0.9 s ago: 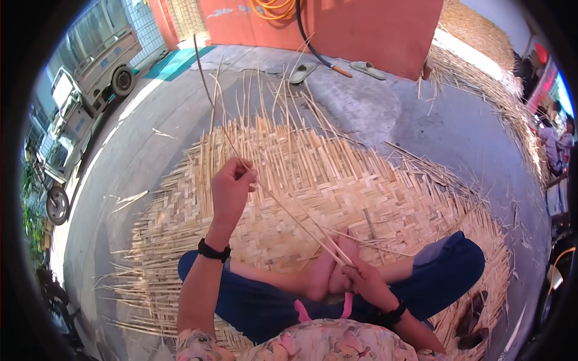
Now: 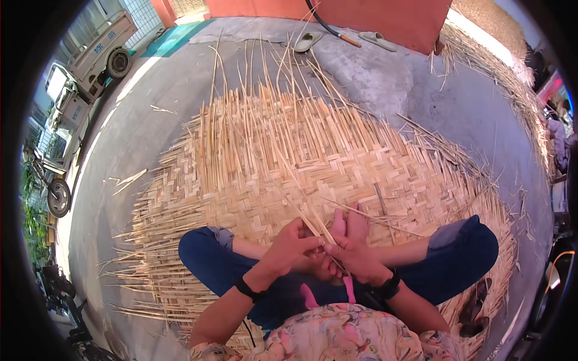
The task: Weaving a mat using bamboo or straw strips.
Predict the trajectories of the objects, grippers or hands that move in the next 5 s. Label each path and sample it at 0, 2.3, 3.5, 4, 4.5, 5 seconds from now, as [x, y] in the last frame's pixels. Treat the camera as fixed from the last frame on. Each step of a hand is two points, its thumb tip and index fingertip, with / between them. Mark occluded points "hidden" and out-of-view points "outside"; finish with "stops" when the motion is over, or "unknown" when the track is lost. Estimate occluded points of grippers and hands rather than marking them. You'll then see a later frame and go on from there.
long thin bamboo strip: [291, 179] [281, 192] [275, 134] [222, 126] [179, 185] [179, 199]
left hand: [322, 239]/[321, 229] [312, 224]/[311, 218] [224, 169]/[225, 169] [218, 156]/[222, 157] [199, 180]/[198, 177] [195, 196]/[194, 193]
right hand: [326, 246]/[318, 251] [315, 243]/[313, 244] [264, 201]/[260, 205] [232, 169]/[232, 171] [231, 176]/[234, 177] [230, 187]/[233, 180]

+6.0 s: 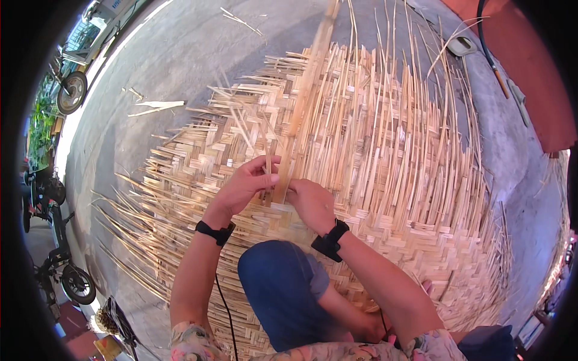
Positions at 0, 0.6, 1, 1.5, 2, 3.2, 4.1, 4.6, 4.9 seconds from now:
long thin bamboo strip: [247, 143] [214, 183] [209, 189] hidden hidden hidden hidden hidden hidden
left hand: [279, 185]/[284, 171] [257, 190]/[260, 184] [248, 193]/[249, 188] [300, 210]/[301, 199] [297, 203]/[297, 198] [370, 223]/[377, 210] [416, 296]/[425, 279] [386, 284]/[392, 268] [388, 285]/[393, 270]
right hand: [290, 194]/[291, 189] [337, 220]/[331, 200] [336, 220]/[328, 201] [356, 184]/[358, 173] [333, 212]/[335, 203] outside [413, 320]/[433, 312] [464, 322]/[470, 320] [454, 339]/[452, 339]

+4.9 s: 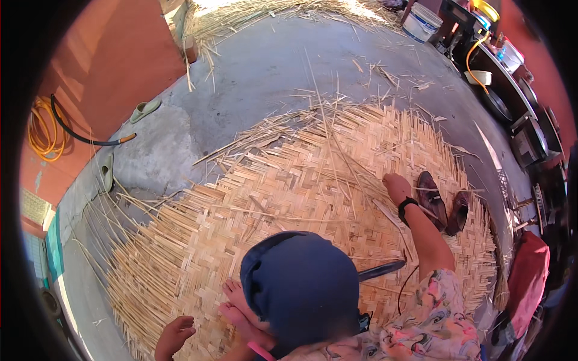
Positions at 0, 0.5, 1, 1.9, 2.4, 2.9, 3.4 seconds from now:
wide tapered bamboo strip: hidden hidden hidden hidden hidden [139, 288] [105, 272]
left hand: [192, 333]/[191, 323] outside outside [164, 289]/[166, 286] [147, 295]/[147, 295] [151, 296]/[153, 299] [110, 279]/[109, 277]
right hand: [386, 183]/[388, 184] [359, 197]/[360, 189] [226, 296]/[227, 289] [202, 293]/[224, 308] [223, 276]/[234, 289] [236, 288]/[231, 283] [216, 283]/[231, 286]

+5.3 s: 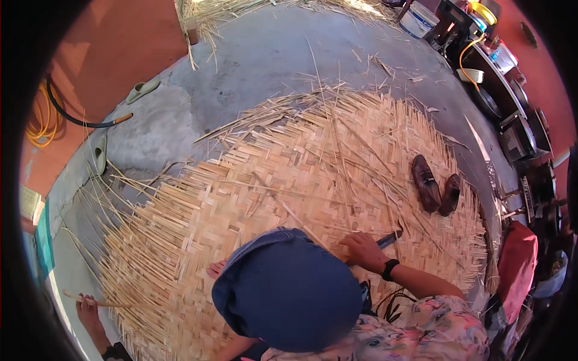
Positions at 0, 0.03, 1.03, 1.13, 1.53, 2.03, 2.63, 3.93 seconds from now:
long dark knife: [381, 244] [376, 245] [193, 194] [177, 216] [132, 265] [133, 260] [225, 317] [225, 317]
wide tapered bamboo strip: [96, 303] [94, 307] [76, 267] [80, 264] [90, 263] [66, 278] [129, 265] [146, 342]
left hand: [83, 298]/[81, 293] [81, 303]/[80, 298] [91, 276]/[88, 272] [95, 274]/[92, 270] [104, 268]/[105, 267] [77, 289]/[81, 287] [164, 319]/[159, 311] [147, 325]/[142, 321]
right hand: [346, 252]/[343, 243] [352, 251]/[347, 241] [196, 226]/[198, 214] [182, 228]/[176, 219] [141, 262]/[131, 263] [132, 269]/[128, 264] [152, 307]/[154, 308] [154, 305]/[151, 304]

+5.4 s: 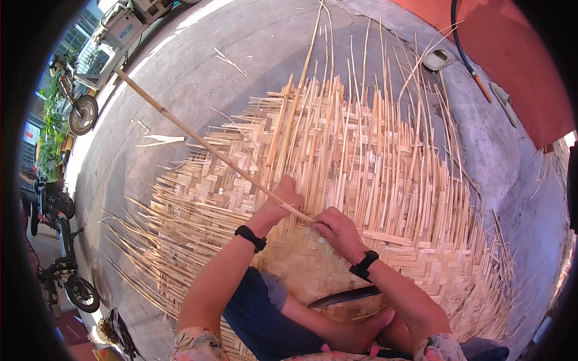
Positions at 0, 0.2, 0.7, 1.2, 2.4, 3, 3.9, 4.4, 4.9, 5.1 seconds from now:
wide tapered bamboo strip: [230, 164] [318, 140] [243, 182] [240, 185] [244, 203] [239, 201] [229, 202] [223, 213] hidden hidden
left hand: [300, 196]/[299, 195] [303, 201]/[301, 194] [281, 202]/[285, 192] [275, 198]/[271, 196] [271, 218]/[270, 215] [260, 183]/[255, 176] [243, 193]/[248, 191] [237, 202]/[234, 196] [204, 206]/[192, 198] [247, 200]/[248, 197]
right hand: [316, 226]/[317, 223] [315, 222]/[317, 217] [314, 233]/[311, 208] [317, 226]/[318, 198] [325, 200]/[330, 194] [282, 225]/[281, 212] [298, 211]/[293, 202] [392, 228]/[392, 225] [363, 228]/[368, 226] [371, 233]/[375, 231]

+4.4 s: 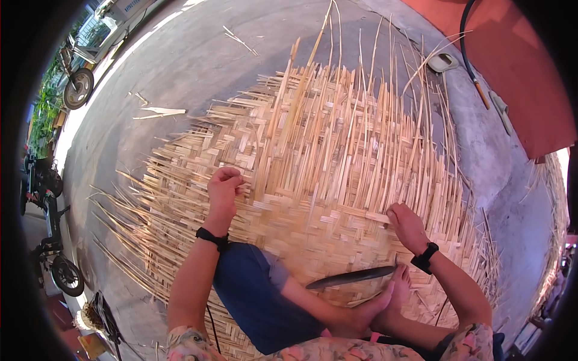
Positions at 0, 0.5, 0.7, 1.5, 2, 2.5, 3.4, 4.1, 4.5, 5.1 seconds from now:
loose narrow bamboo strip: hidden hidden hidden hidden hidden hidden hidden hidden [449, 301] [464, 296]
left hand: [240, 177]/[238, 171] [205, 179]/[193, 171] [250, 176]/[251, 173] [239, 186]/[242, 177] [350, 213]/[355, 210] [355, 211]/[356, 205] [335, 210]/[324, 194] [363, 192]/[365, 187] [346, 181]/[346, 172] [419, 280]/[420, 274]
right hand: [392, 214]/[392, 212] [365, 212]/[369, 210] [372, 217]/[375, 216] [373, 211]/[375, 210] [372, 178]/[373, 178] [369, 192]/[373, 195] [462, 283]/[461, 277] [386, 279]/[395, 267] [411, 327]/[413, 321] [442, 327]/[439, 327]

